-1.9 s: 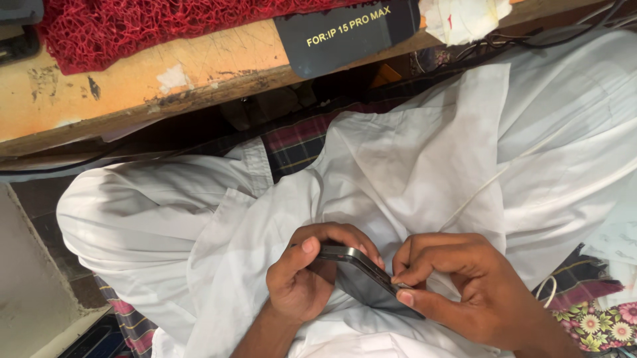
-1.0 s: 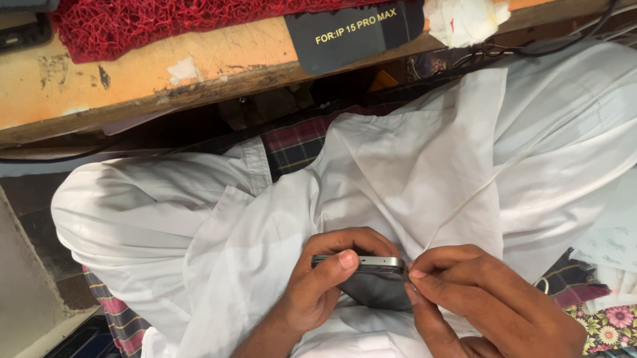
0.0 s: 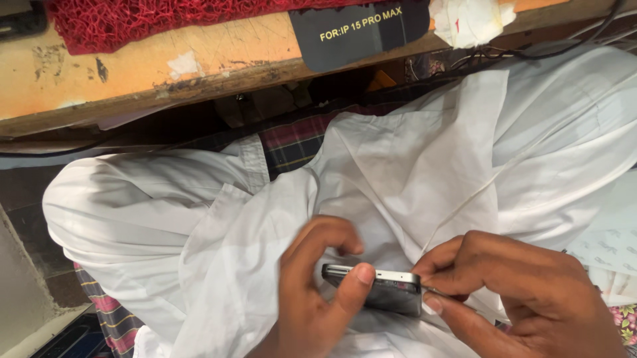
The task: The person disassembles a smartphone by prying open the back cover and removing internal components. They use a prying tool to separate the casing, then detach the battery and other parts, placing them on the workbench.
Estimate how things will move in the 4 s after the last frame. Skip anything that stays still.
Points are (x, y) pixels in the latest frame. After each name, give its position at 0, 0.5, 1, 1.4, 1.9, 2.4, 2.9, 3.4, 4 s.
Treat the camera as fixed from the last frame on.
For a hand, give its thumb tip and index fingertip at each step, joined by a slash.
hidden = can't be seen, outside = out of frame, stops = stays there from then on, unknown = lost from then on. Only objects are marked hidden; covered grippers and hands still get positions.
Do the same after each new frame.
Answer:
smartphone with exposed battery: (380, 288) (405, 267) (398, 286) (388, 310) (388, 307) (394, 308) (388, 306) (395, 308) (374, 308)
flat metal prying blade: (426, 289) (449, 243) (494, 257) (475, 262) (449, 270) (420, 278) (415, 277) (453, 274) (501, 270)
left hand: (367, 269)/(356, 250) (434, 267)/(404, 229) (411, 257)/(406, 219) (400, 282)/(401, 242) (396, 281)/(395, 243) (403, 284)/(403, 249) (396, 281)/(395, 249) (398, 294)/(396, 259) (321, 271)/(335, 260)
right hand: (435, 307)/(430, 297) (442, 257)/(438, 248) (473, 268)/(479, 251) (407, 320)/(414, 262) (407, 310)/(413, 255) (413, 294)/(415, 271) (398, 297)/(410, 269) (422, 337)/(423, 263) (507, 278)/(506, 263)

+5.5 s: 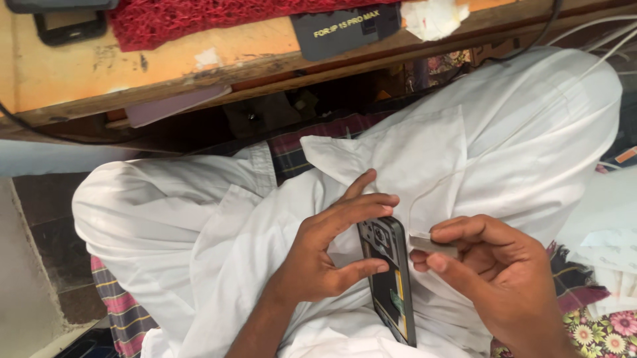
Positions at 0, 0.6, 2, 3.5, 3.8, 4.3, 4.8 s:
smartphone with exposed battery: (389, 278) (397, 271) (390, 268) (393, 260) (393, 264) (394, 261) (405, 263)
flat metal prying blade: (433, 246) (425, 230) (419, 267) (433, 224) (458, 229) (471, 221) (484, 241)
left hand: (389, 271)/(390, 211) (394, 263)/(390, 211) (387, 262)/(377, 210) (392, 255)/(387, 197) (394, 261)/(396, 177) (390, 283)/(373, 180) (386, 283)/(371, 199)
right hand: (441, 262)/(439, 241) (436, 235)/(426, 216) (430, 268)/(421, 262) (413, 253)/(416, 209) (431, 246)/(437, 199) (443, 256)/(446, 191) (457, 273)/(462, 207)

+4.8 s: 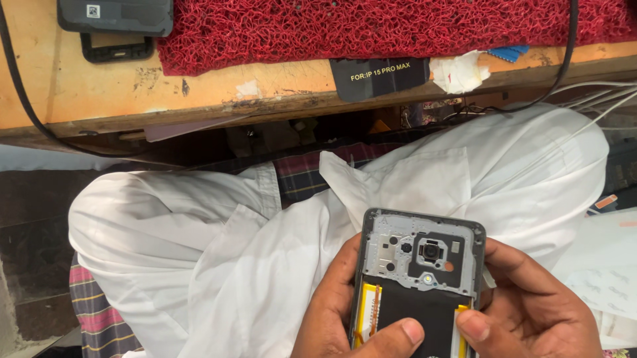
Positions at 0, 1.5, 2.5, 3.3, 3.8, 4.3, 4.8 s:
smartphone with exposed battery: (418, 298) (407, 291) (370, 135) (352, 66) (354, 69) (347, 61) (350, 59)
flat metal prying blade: (488, 278) (476, 259) outside stops
left hand: (408, 319)/(386, 231) (400, 306)/(373, 230) (370, 132)/(331, 56) (351, 79)/outside (354, 80)/outside (349, 67)/outside (353, 62)/outside
right hand: (466, 310)/(470, 244) (470, 272)/(469, 230) outside outside (473, 3)/(465, 11) outside outside

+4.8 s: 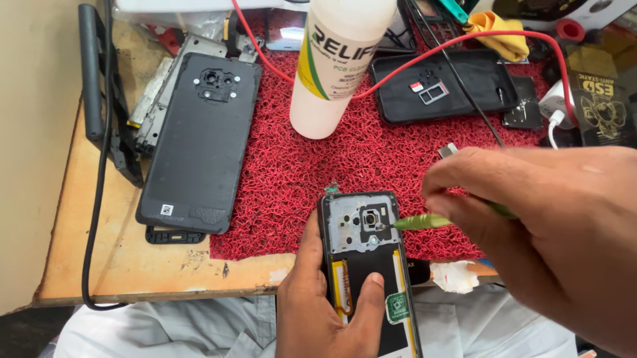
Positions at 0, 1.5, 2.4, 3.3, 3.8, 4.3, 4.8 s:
smartphone with exposed battery: (368, 275) (367, 277) (367, 277) (409, 182) (405, 195) (397, 188) (394, 186)
lime green screwdriver: (453, 217) (480, 230) (446, 239) (506, 108) (525, 110) (536, 108) (520, 108)
left hand: (371, 277)/(328, 198) (369, 278)/(327, 202) (370, 272)/(346, 198) (413, 158)/(353, 95) (442, 95)/(454, 81) (445, 92)/(444, 86) (419, 88)/(431, 80)
right hand: (435, 241)/(415, 192) (489, 235)/(488, 216) (455, 242)/(455, 225) (531, 103)/(521, 98) (549, 101)/(537, 97) (553, 103)/(552, 101) (520, 119)/(526, 117)

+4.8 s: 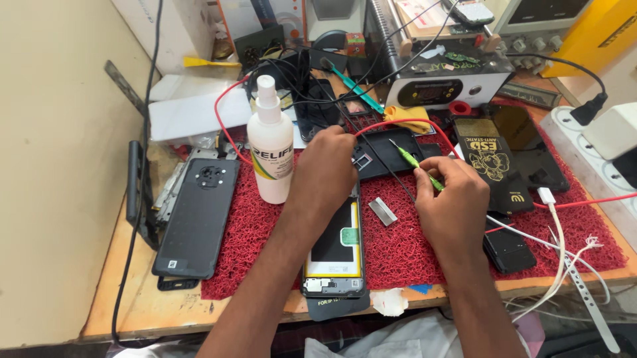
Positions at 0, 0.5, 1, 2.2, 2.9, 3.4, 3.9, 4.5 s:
smartphone with exposed battery: (336, 231) (331, 226) (318, 328) outside outside outside outside outside
flat metal prying blade: (382, 211) (382, 211) (382, 211) (346, 308) outside outside outside (428, 333)
left hand: (341, 159)/(349, 153) (320, 233)/(300, 207) (295, 316)/(311, 285) outside/(318, 346) outside outside outside outside
right hand: (418, 171)/(424, 169) (331, 240)/(360, 199) outside/(342, 308) (346, 322)/(341, 304) outside outside outside (426, 354)/(433, 323)

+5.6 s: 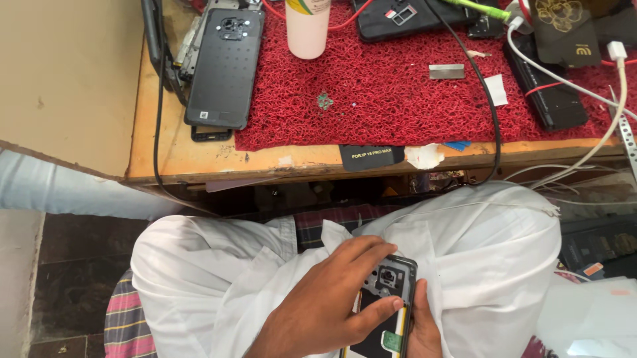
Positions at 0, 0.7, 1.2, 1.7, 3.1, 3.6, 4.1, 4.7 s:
smartphone with exposed battery: (386, 313) (475, 139) outside outside (505, 6) (490, 18) (453, 43) (455, 53)
left hand: (394, 307)/(387, 249) (499, 188)/(442, 97) (522, 12)/outside (522, 23)/outside (468, 73)/outside (450, 60)/(414, 27) (418, 79)/(400, 77) (419, 93)/(396, 91)
right hand: (425, 283)/(385, 274) (535, 149)/(477, 112) (559, 6)/outside (567, 9)/outside outside outside outside outside

